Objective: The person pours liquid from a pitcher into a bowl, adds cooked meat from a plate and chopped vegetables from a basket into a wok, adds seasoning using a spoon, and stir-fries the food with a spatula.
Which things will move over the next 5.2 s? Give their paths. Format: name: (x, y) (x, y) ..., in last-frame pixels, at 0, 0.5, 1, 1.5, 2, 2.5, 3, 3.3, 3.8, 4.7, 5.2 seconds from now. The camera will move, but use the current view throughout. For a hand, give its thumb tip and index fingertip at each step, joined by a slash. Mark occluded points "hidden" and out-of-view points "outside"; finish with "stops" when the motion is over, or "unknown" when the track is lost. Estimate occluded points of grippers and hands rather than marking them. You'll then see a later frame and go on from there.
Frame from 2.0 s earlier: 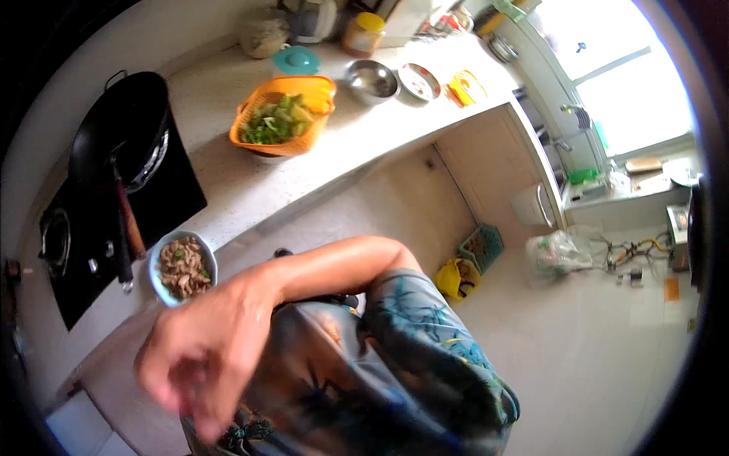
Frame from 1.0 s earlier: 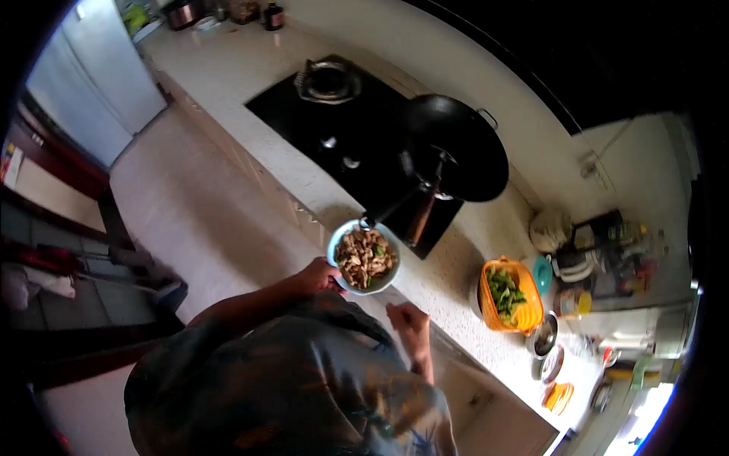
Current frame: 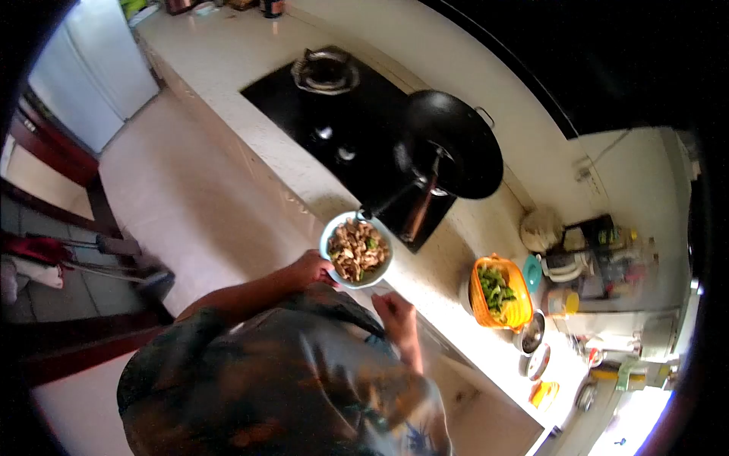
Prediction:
light blue bowl: (355, 250) (358, 250) (358, 251) (359, 250) (358, 249) (359, 250) (358, 250) (356, 250) (334, 241) (291, 240) (277, 240)
metal spatula with wooden handle: (427, 192) (427, 192) (427, 192) (427, 192) (427, 192) (427, 192) (427, 192) (427, 192) (450, 201) (483, 198) (491, 204)
sliced cooked meat: (357, 250) (358, 250) (358, 250) (359, 249) (359, 249) (359, 250) (359, 250) (357, 250) (334, 241) (291, 238) (277, 238)
left hand: (334, 272)/(341, 267) (333, 268)/(341, 266) (335, 267)/(342, 267) (335, 267)/(344, 266) (334, 268)/(344, 263) (334, 268)/(344, 263) (333, 267)/(344, 265) (331, 266)/(343, 263) (320, 275)/(322, 270) (294, 287)/(289, 274) (268, 285)/(269, 267)
right hand: (375, 299)/(379, 305) (376, 300)/(381, 305) (377, 299)/(382, 304) (384, 292)/(388, 296) (400, 282)/(404, 282) (405, 276)/(410, 272) (416, 253)/(436, 224) (417, 231)/(425, 194) (431, 230)/(442, 213) (485, 210)/(490, 200) (491, 223)/(497, 213)

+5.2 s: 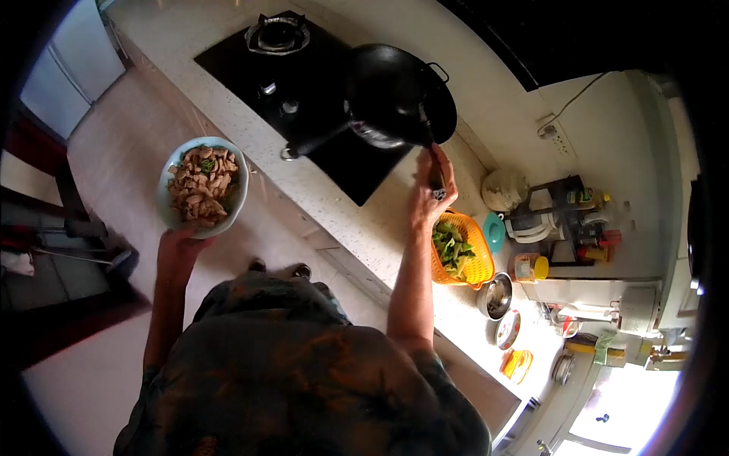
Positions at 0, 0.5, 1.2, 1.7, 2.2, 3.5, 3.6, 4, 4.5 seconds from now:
light blue bowl: (203, 187) (196, 187) (191, 163) (249, 103) (341, 84) (365, 91) (366, 91) (369, 99) (356, 92)
metal spatula with wooden handle: (431, 142) (428, 147) (216, 220) (274, 195) (376, 194) (409, 173) (410, 179) (404, 173) (430, 208)
sliced cooked meat: (203, 185) (196, 186) (182, 173) (269, 95) (358, 86) (386, 100) (386, 100) (392, 106) (367, 83)
left hand: (192, 232)/(197, 217) (179, 222)/(191, 208) (181, 192)/(193, 179) (228, 136)/(237, 130) (317, 101)/(327, 86) (346, 99)/(354, 97) (346, 101)/(353, 99) (349, 108)/(355, 108) (332, 105)/(337, 97)
right hand: (426, 157)/(434, 147) (457, 184)/(453, 174) (290, 284)/(288, 255) (339, 291)/(351, 261) (384, 266)/(405, 250) (398, 225)/(415, 204) (400, 227)/(417, 206) (394, 216)/(411, 196) (425, 269)/(444, 253)

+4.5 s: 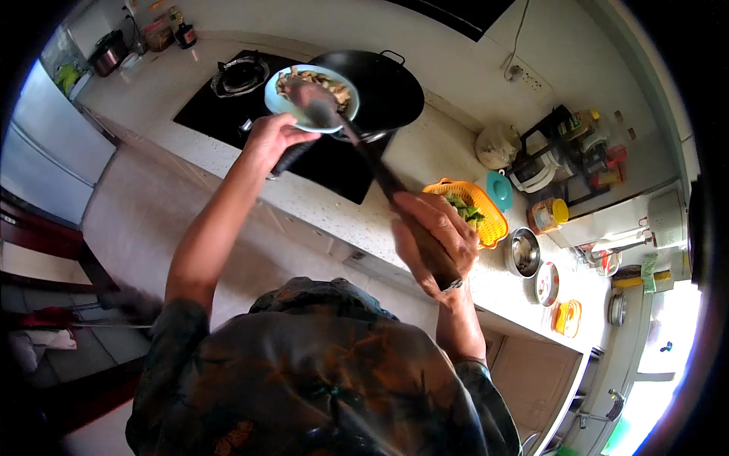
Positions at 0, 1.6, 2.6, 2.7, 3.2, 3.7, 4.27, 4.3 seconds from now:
metal spatula with wooden handle: (370, 160) (349, 164) (349, 166) (350, 166) (352, 165) stops
right hand: (402, 224)/(407, 199) (363, 257)/(370, 230) (366, 258)/(370, 233) (367, 258)/(371, 233) (374, 254)/(375, 231) stops

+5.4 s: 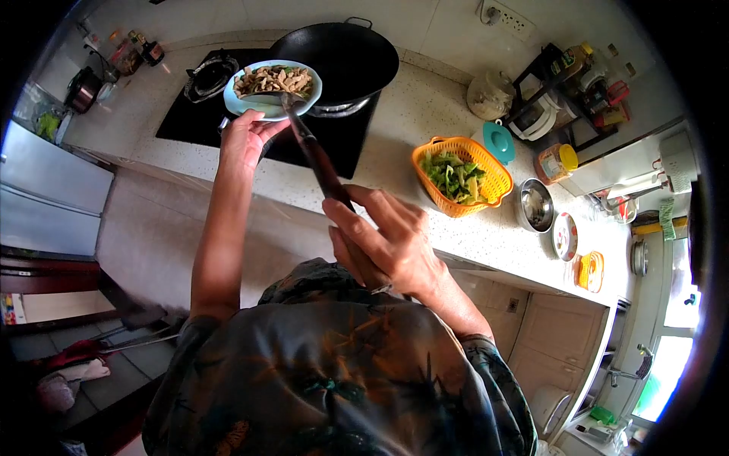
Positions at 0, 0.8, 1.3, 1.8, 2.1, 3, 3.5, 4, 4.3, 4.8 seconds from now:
light blue bowl: (272, 90) (274, 89) (275, 88) (274, 87) (272, 88) (273, 86) (274, 85) (276, 84) (284, 76) (297, 66)
metal spatula with wooden handle: (304, 138) (306, 134) (307, 132) (309, 132) (307, 132) (309, 130) (312, 128) (316, 127) (321, 115) (327, 93)
sliced cooked meat: (275, 80) (276, 78) (277, 78) (277, 77) (275, 78) (277, 76) (279, 75) (282, 75) (289, 67) (304, 57)
left hand: (262, 113)/(264, 101) (264, 107)/(266, 100) (265, 106)/(266, 100) (265, 105)/(265, 98) (262, 107)/(263, 100) (263, 104)/(264, 99) (264, 103)/(265, 98) (265, 102)/(266, 98) (273, 89)/(276, 86) (287, 70)/(291, 70)
right hand: (345, 233)/(335, 204) (345, 231)/(334, 198) (349, 216)/(337, 193) (350, 215)/(338, 193) (343, 228)/(333, 194) (342, 218)/(336, 193) (349, 210)/(340, 187) (352, 207)/(343, 185) (347, 190)/(341, 166) (330, 147)/(328, 125)

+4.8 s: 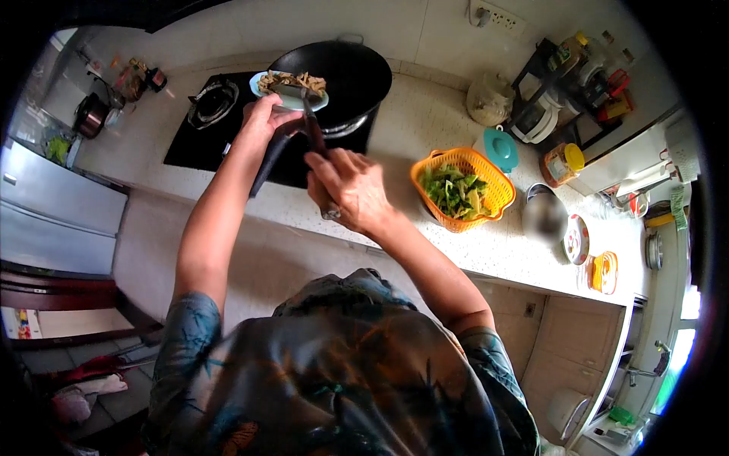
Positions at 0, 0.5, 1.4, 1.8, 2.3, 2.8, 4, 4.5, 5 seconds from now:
light blue bowl: (289, 91) (291, 92) (283, 96) (279, 95) (283, 80) (285, 74) (288, 232) (349, 231) (374, 216)
metal spatula with wooden handle: (311, 123) (306, 118) (325, 111) (322, 116) (336, 115) (371, 144) (306, 107) (318, 122) (361, 79)
sliced cooked meat: (293, 83) (317, 83) (336, 97) (336, 97) (336, 97) (336, 97) (276, 105) (277, 102) (294, 94)
left hand: (280, 97)/(284, 95) (278, 94)/(282, 94) (269, 102)/(278, 99) (266, 103)/(272, 103) (268, 90)/(267, 89) (270, 81)/(268, 78) (280, 250)/(291, 242) (343, 241)/(352, 234) (363, 229)/(368, 226)
right hand: (319, 177)/(314, 156) (308, 165)/(301, 138) (324, 142)/(327, 122) (328, 153)/(331, 129) (350, 164)/(341, 140) (392, 182)/(380, 164) (315, 127)/(301, 111) (325, 136)/(321, 120) (366, 71)/(371, 68)

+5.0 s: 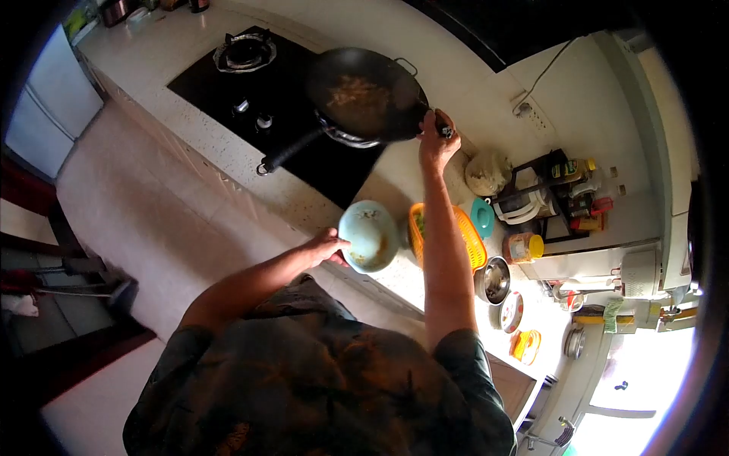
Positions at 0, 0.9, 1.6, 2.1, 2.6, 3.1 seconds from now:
metal spatula with wooden handle: (419, 116) (404, 114) (380, 142) (369, 125) (420, 101) (389, 77)
sliced cooked meat: (358, 96) (339, 92) (330, 96) (337, 99) (347, 93) (331, 90)
left hand: (350, 243)/(352, 241) (304, 201)/(306, 209) (290, 152)/(292, 150) stops
right hand: (429, 113)/(431, 112) (405, 118)/(409, 111) (382, 158)/(379, 139) (381, 144)/(372, 130) (447, 94)/(444, 98) (395, 85)/(396, 77)

